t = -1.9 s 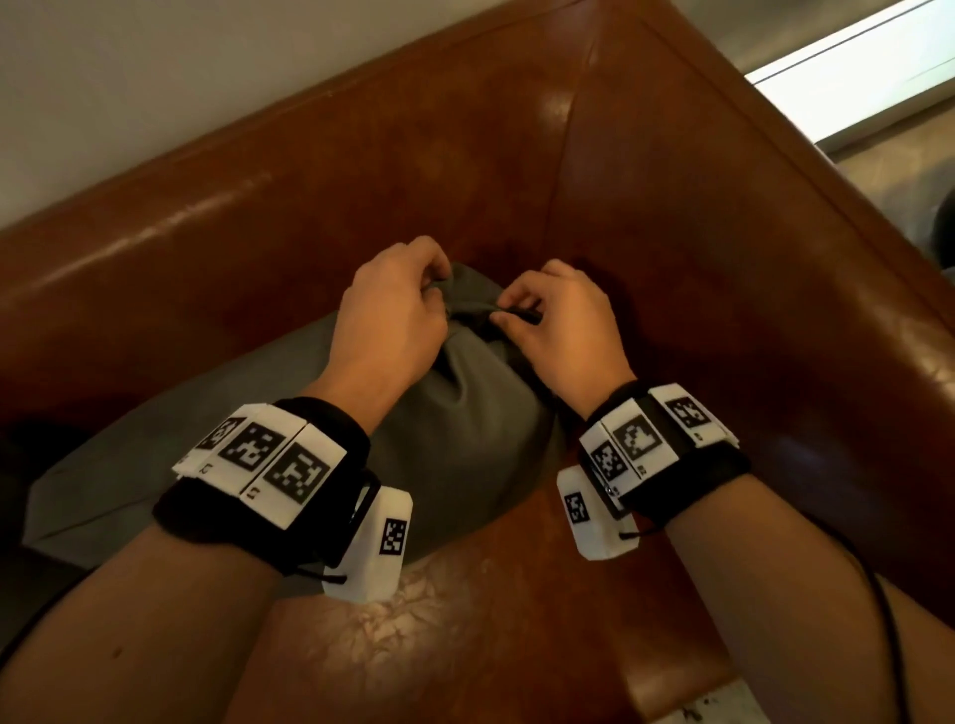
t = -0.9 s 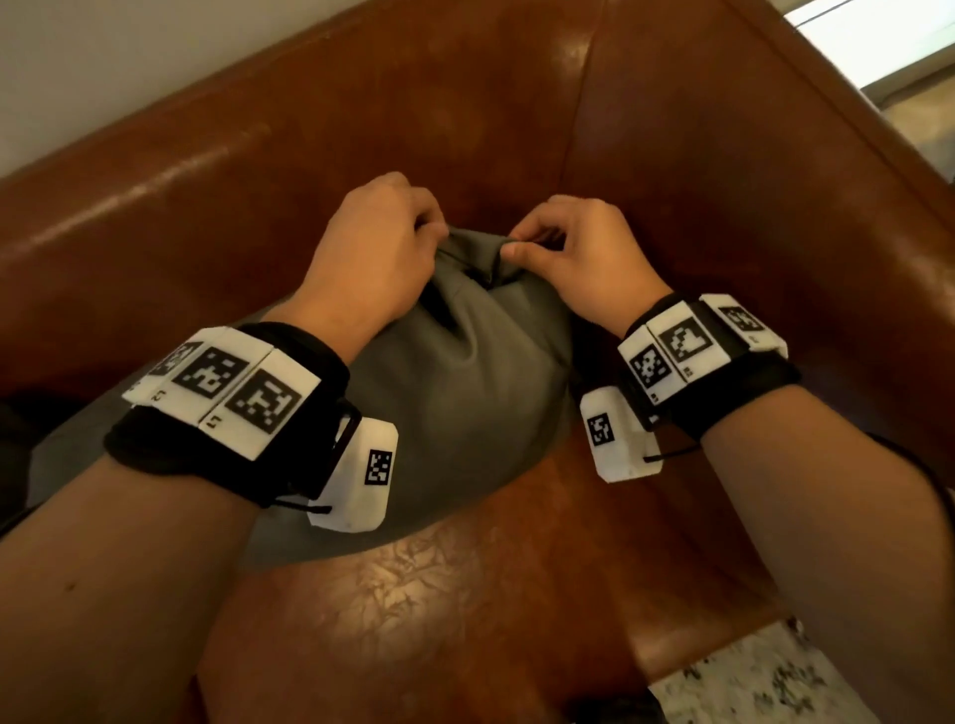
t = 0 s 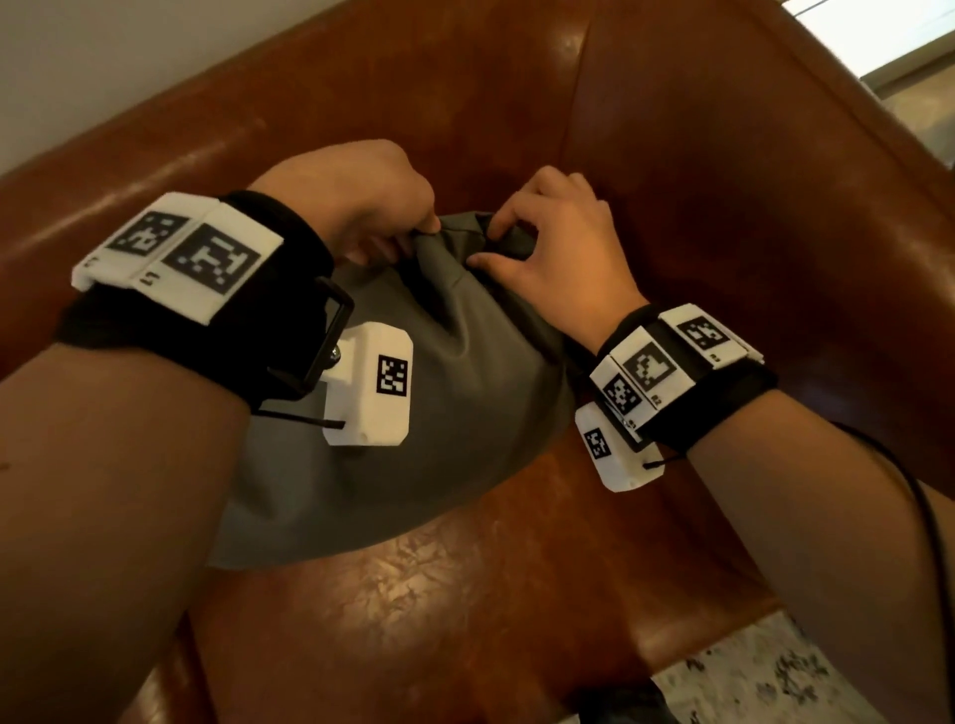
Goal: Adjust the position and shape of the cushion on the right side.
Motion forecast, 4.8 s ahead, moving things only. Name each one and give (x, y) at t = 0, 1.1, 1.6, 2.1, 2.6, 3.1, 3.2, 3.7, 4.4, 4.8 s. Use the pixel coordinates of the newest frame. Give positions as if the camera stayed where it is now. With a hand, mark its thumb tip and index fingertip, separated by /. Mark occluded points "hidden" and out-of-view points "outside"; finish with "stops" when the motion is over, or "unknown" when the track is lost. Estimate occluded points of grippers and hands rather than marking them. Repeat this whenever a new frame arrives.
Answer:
left hand: (431, 214)/(436, 233) (470, 200)/(465, 203) (468, 175)/(476, 179) (476, 162)/(479, 177) (474, 165)/(478, 182) (493, 189)/(497, 196) (485, 193)/(490, 195) (485, 191)/(489, 179) (489, 192)/(490, 193) (511, 202)/(495, 203)
right hand: (471, 245)/(487, 233) (488, 220)/(521, 218) (490, 211)/(533, 195) (502, 232)/(517, 235) (499, 209)/(516, 219) (520, 221)/(533, 215) (521, 232)/(537, 222) (511, 222)/(522, 220) (521, 231)/(532, 237) (534, 239)/(551, 255)

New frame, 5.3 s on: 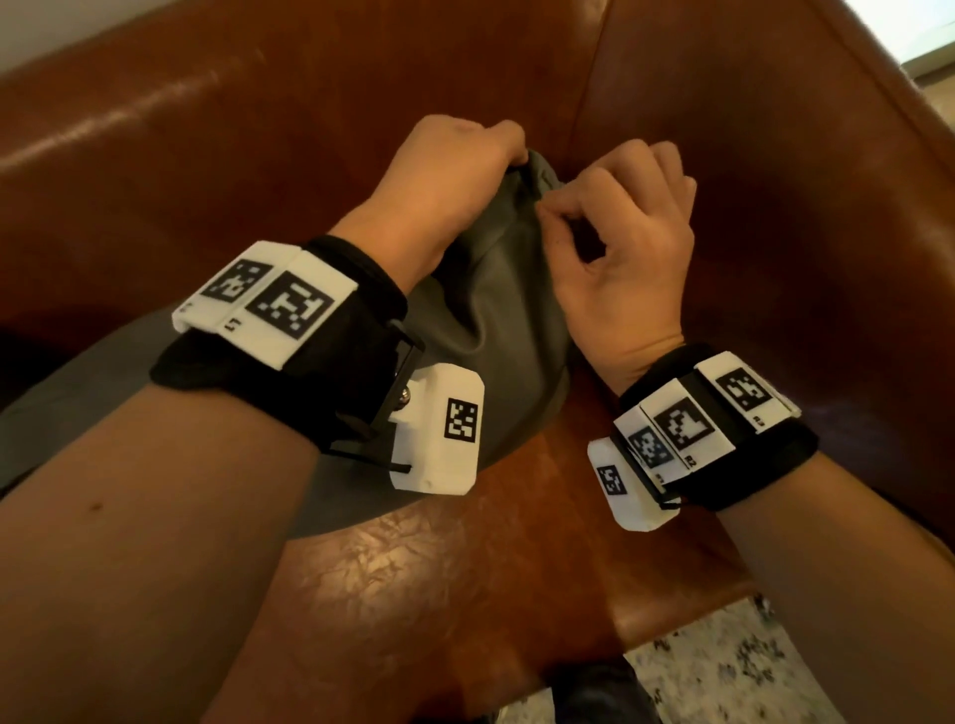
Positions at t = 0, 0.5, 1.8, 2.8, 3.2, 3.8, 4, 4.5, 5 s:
gray-green square cushion: (343, 370) (347, 354) (359, 349) (327, 383) (346, 359) (346, 362) (348, 368) (382, 341) (377, 332)
left hand: (529, 148)/(506, 161) (503, 205)/(491, 127) (334, 337)/(285, 280) (155, 398)/(85, 349) (176, 416)/(203, 389) (319, 532)/(340, 517) (302, 411)/(319, 369) (354, 323)/(332, 271) (422, 286)/(387, 229)
right hand: (561, 205)/(559, 217) (614, 149)/(608, 157) (376, 277)/(384, 214) (388, 258)/(423, 164) (258, 359)/(273, 276) (266, 343)/(274, 278) (314, 303)/(277, 262) (494, 230)/(490, 188) (580, 327)/(550, 317)

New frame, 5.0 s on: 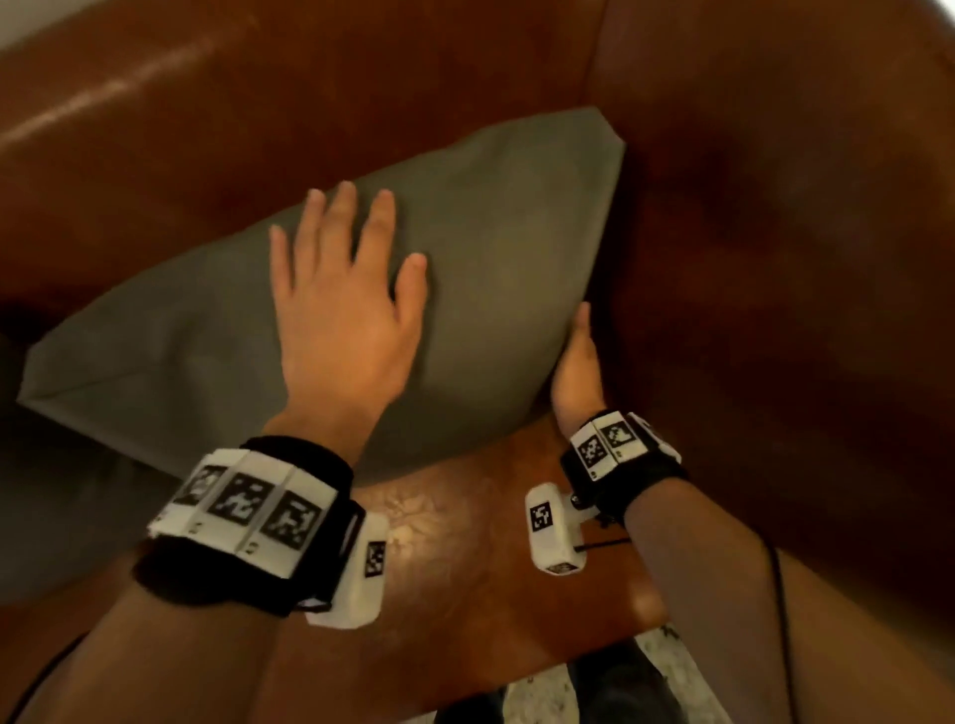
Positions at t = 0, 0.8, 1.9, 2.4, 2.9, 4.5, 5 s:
gray-green square cushion: (373, 306) (371, 308) (373, 313) (386, 291) (397, 282) (406, 272) (422, 277)
left hand: (413, 256)/(379, 196) (397, 242)/(363, 186) (416, 251)/(385, 193) (412, 245)/(390, 188) (385, 519)/(412, 473) (215, 403)/(244, 372) unknown
right hand: (585, 303)/(555, 294) (558, 361)/(579, 347) (578, 294)/(548, 282) (552, 319)/(566, 277) (547, 297)/(556, 254) (562, 318)/(552, 320) unknown

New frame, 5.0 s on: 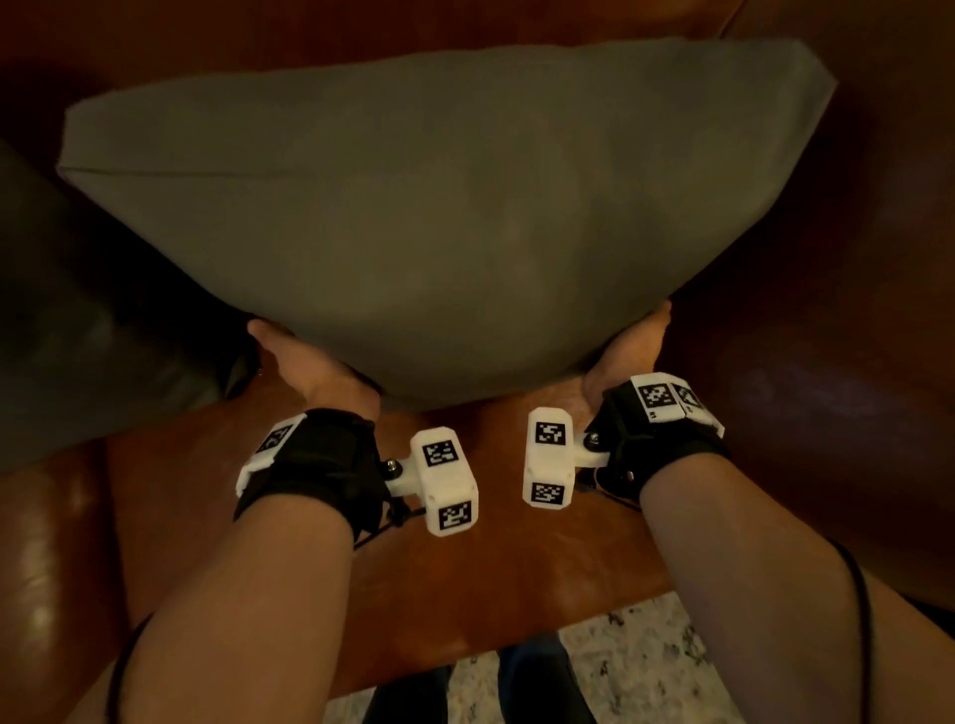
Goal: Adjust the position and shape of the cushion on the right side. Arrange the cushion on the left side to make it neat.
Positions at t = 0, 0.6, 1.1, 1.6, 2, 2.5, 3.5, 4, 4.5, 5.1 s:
gray-green square cushion: (469, 209) (487, 221) (487, 221) (487, 221) (487, 221) (487, 221) hidden hidden hidden hidden

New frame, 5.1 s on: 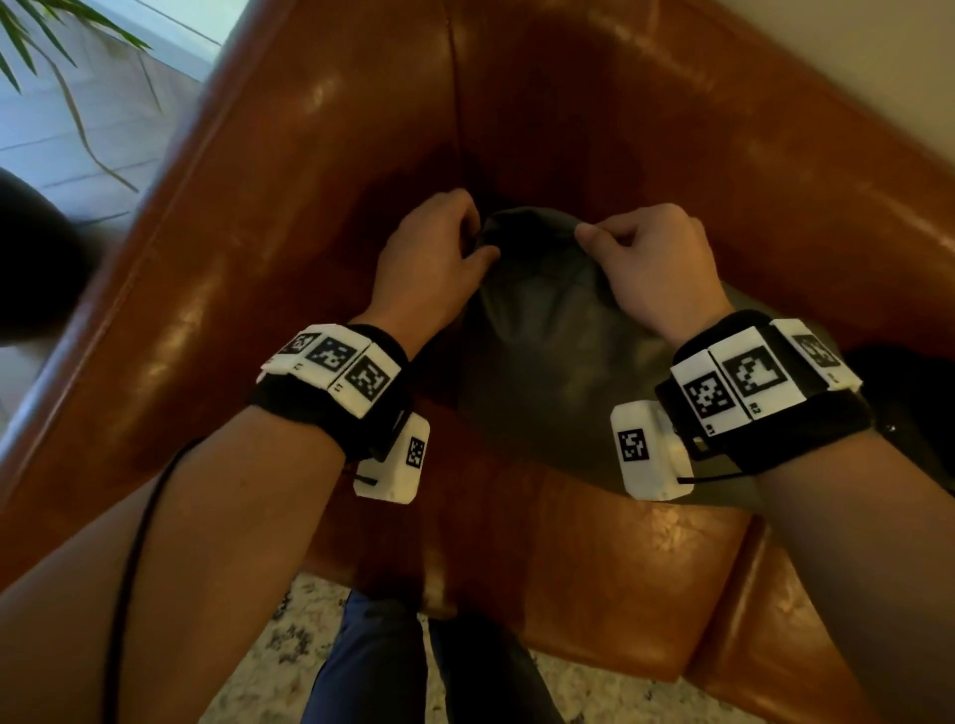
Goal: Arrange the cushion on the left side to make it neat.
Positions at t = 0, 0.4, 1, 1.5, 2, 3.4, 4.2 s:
gray-green square cushion: (627, 373) (628, 375) (628, 372) (629, 373) (631, 377) (643, 374) (606, 353)
left hand: (498, 240)/(480, 230) (500, 226)/(481, 216) (484, 224)/(493, 220) (509, 229)/(495, 212) (495, 213)/(508, 227) (505, 219)/(488, 219) (693, 353)/(692, 309)
right hand: (584, 213)/(572, 243) (550, 227)/(567, 213) (562, 213)/(565, 238) (543, 209)/(549, 225) (530, 216)/(536, 227) (521, 230)/(514, 193) (851, 404)/(862, 380)

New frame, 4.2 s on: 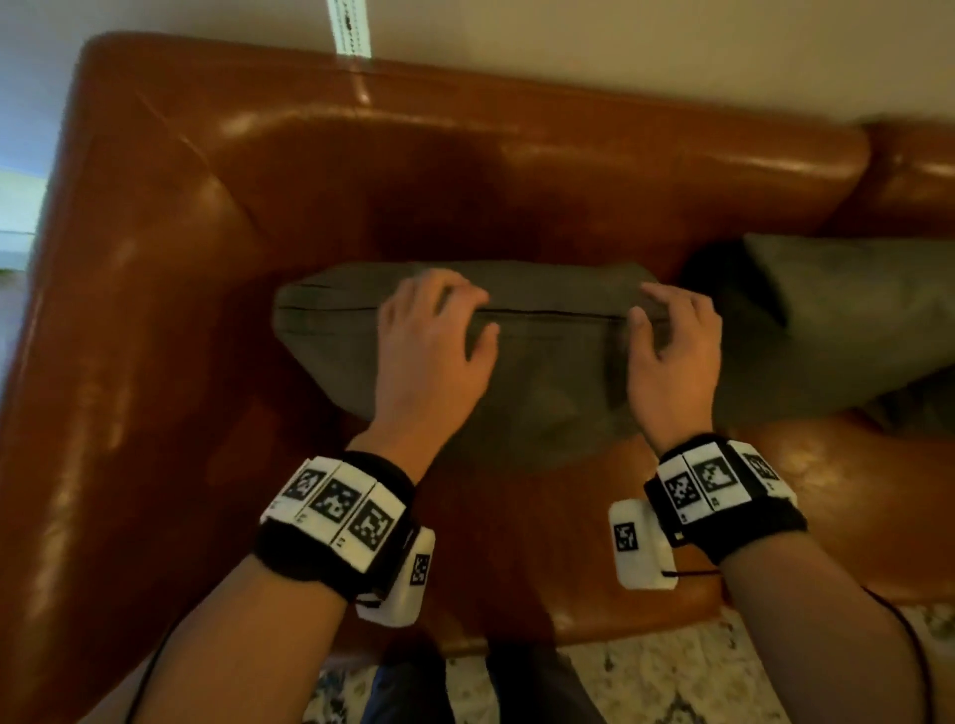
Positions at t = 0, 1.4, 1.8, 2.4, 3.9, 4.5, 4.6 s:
gray-green square cushion: (492, 351) (521, 340) (611, 375) (577, 381) (526, 357) (492, 364) (488, 370)
left hand: (488, 326)/(475, 293) (698, 355)/(673, 278) (662, 317)/(638, 259) (441, 324)/(450, 280) (447, 309)/(448, 327) (360, 333)/(366, 329) (373, 329)/(367, 321)
right hand: (638, 309)/(644, 287) (705, 391)/(670, 399) (663, 467)/(641, 470) (686, 422)/(669, 429) (589, 292)/(595, 298) (453, 279)/(459, 260) (391, 278)/(401, 256)

